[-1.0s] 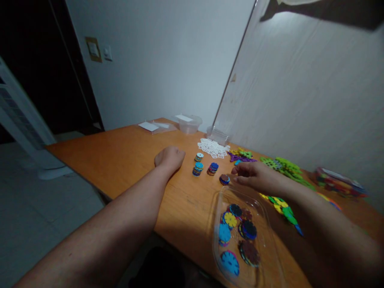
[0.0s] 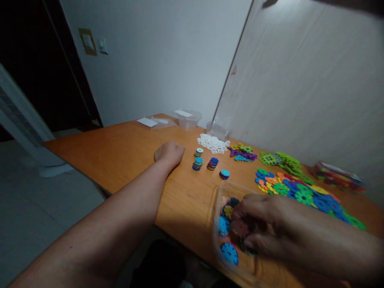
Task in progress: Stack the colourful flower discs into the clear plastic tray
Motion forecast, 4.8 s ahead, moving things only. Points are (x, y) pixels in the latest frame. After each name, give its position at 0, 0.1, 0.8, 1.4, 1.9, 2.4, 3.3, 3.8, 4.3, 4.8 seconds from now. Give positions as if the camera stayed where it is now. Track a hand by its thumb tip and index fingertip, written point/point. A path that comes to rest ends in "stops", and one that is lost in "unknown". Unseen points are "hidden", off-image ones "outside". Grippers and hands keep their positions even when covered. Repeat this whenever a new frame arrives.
brown flower disc: (239, 228) (239, 239) (228, 249) (228, 249) hidden hidden hidden hidden hidden hidden
light blue flower disc: (224, 173) (224, 173) (224, 173) (233, 172) (229, 248) (229, 248) (229, 248) hidden hidden hidden
yellow flower disc: hidden hidden hidden (224, 173) (224, 173) (224, 173) (240, 225) (231, 252) stops
right hand: (255, 241)/(246, 241) (256, 253)/(244, 255) (230, 174)/(231, 174) (232, 179)/(232, 175) (251, 247)/(235, 236) (232, 175)/(232, 174) (249, 238)/(236, 229) (247, 244)/(248, 255) (246, 247)/(248, 261) (236, 174)/(235, 177)

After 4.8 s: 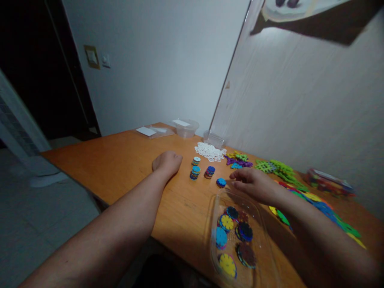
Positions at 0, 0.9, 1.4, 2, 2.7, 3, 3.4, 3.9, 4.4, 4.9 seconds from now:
light blue flower disc: (221, 182) (237, 180) (245, 217) stops
dark blue flower disc: hidden (221, 182) (221, 182) (221, 182) (221, 182) (221, 182) (221, 182) (226, 178) (236, 207) (232, 210)
right hand: (232, 183)/(232, 185) (239, 186)/(236, 184) (254, 218)/(251, 219) (257, 223)/(259, 236) (244, 227)/(251, 239) (247, 203)/(244, 208) (226, 185)/(226, 186) (229, 183)/(228, 183) (242, 213)/(236, 209) (238, 182)/(234, 181)

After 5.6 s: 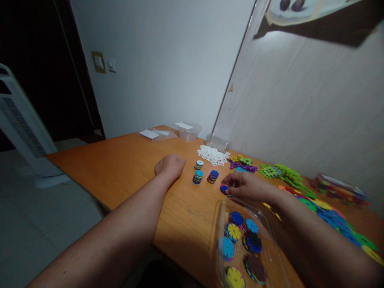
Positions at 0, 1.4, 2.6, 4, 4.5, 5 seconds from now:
dark blue flower disc: (224, 189) (257, 262) stops

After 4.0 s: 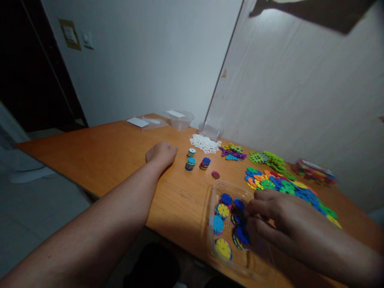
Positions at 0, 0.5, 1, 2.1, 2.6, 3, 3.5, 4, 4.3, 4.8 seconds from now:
dark blue flower disc: (242, 235) (242, 237) (242, 237) (245, 250) (242, 245) (242, 241) (243, 242) stops
right hand: (255, 220)/(257, 231) (248, 236)/(249, 242) (246, 236)/(234, 236) (246, 240)/(249, 252) (249, 257)/(240, 245) (249, 248)/(240, 242) (248, 248)/(242, 241) (250, 250)/(242, 244) (246, 229)/(245, 228) (217, 178)/(221, 177)

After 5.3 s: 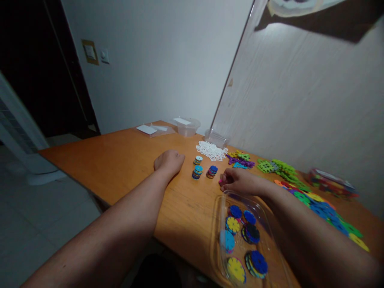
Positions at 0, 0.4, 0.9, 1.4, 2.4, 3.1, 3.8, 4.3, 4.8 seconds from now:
brown flower disc: (223, 182) (223, 181) (245, 185) (263, 255) (257, 260) (257, 263) stops
pink flower disc: hidden (222, 183) (222, 183) (222, 183) (222, 183) (222, 182) (233, 186) (236, 185) (238, 186)
right hand: (224, 189)/(226, 186) (225, 189)/(226, 186) (243, 195)/(247, 191) (278, 269)/(267, 260) (263, 247)/(271, 261) (221, 186)/(225, 184) (232, 184)/(240, 191) (238, 188)/(242, 187) (237, 190)/(241, 186)

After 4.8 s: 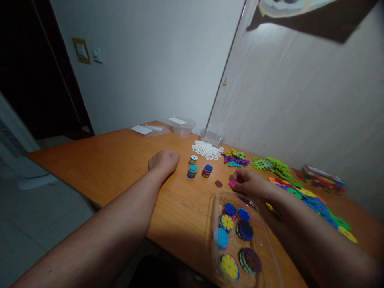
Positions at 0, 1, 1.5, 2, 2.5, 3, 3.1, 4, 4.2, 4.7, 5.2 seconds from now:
pink flower disc: (233, 184) (227, 221) stops
brown flower disc: (218, 183) (218, 183) (218, 183) (219, 184) (246, 201) (255, 254) (253, 255) (252, 259) stops
dark blue flower disc: (208, 168) (208, 168) (208, 168) (208, 168) (208, 168) (208, 168) (208, 168) (208, 168) (208, 168) (215, 165) (245, 219)
right hand: (232, 188)/(235, 184) (228, 213)/(234, 222) (229, 183)/(233, 184) (219, 188)/(223, 183) (248, 197)/(250, 201) (252, 249)/(260, 269) (251, 241)/(258, 263) (211, 174)/(208, 171) (208, 173)/(207, 172) (216, 170)/(214, 168) (253, 223)/(247, 220)

